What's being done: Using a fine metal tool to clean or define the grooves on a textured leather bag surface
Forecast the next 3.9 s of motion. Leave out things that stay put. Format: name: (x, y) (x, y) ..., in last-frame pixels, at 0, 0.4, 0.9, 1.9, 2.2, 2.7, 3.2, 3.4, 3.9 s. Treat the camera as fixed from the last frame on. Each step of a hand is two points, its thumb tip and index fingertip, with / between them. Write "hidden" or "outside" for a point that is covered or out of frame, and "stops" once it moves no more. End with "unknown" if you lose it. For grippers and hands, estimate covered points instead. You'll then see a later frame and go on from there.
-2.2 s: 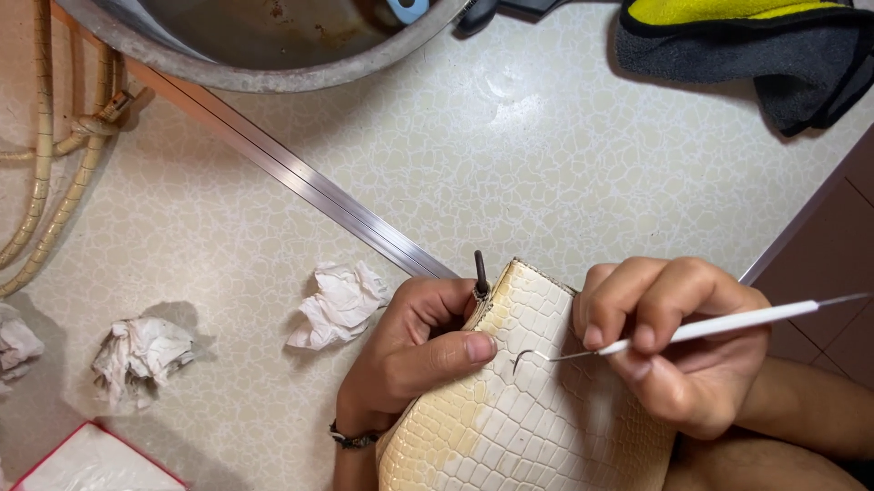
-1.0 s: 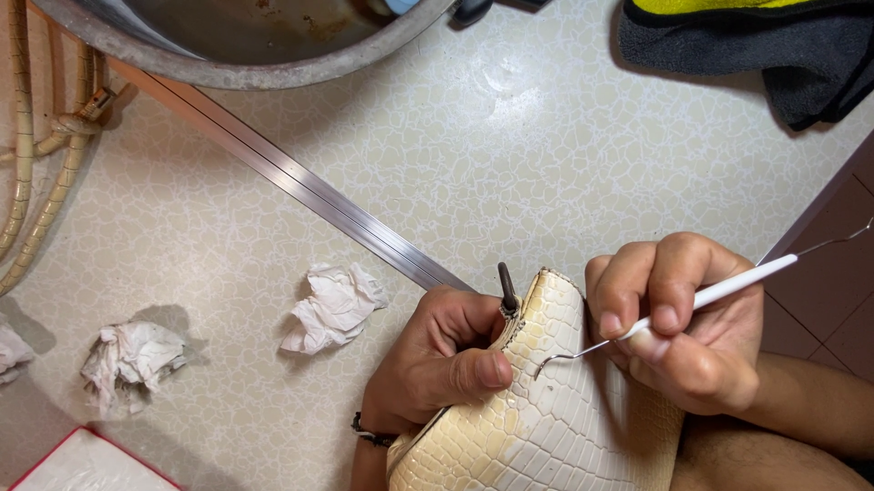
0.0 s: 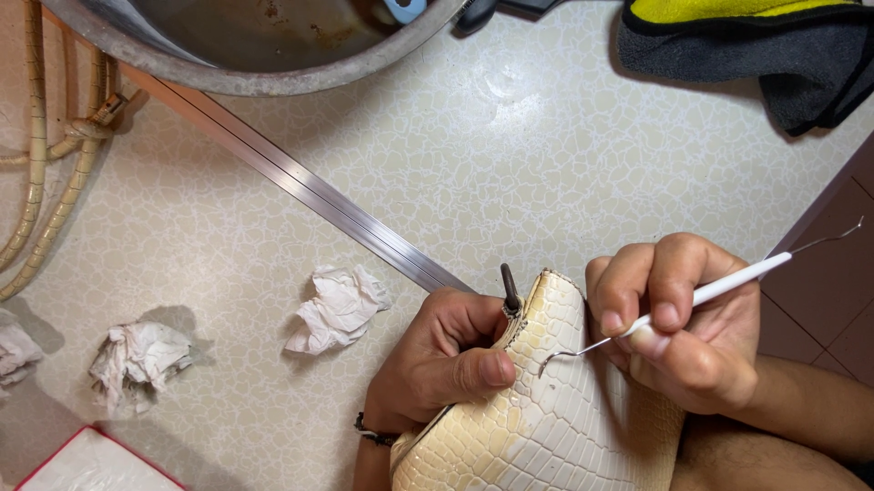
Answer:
right hand: (639, 339)/(674, 324) (644, 340)/(673, 325) (642, 337)/(674, 323) (652, 340)/(674, 323) (641, 336)/(676, 323) (646, 338)/(675, 324) (648, 338)/(677, 324) (643, 336)/(676, 325) (657, 348)/(677, 329)

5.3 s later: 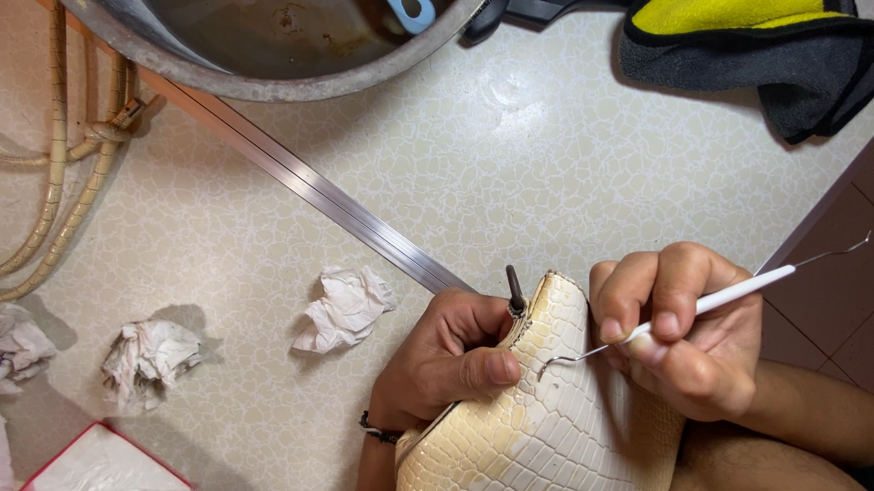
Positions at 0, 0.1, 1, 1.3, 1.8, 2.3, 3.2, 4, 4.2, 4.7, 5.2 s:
white-handled metal pick tool: (703, 306) (704, 304) (706, 296) (706, 295) (707, 297) (707, 296) (707, 303) (733, 337) (731, 342) (723, 335) (722, 333)
right hand: (647, 347)/(674, 333) (640, 344)/(674, 333) (665, 342)/(678, 324) (660, 341)/(678, 324) (664, 345)/(679, 325) (665, 342)/(680, 324) (650, 347)/(679, 332) (686, 373)/(669, 363) (663, 376)/(669, 374) (655, 372)/(668, 368) (656, 371)/(663, 368)

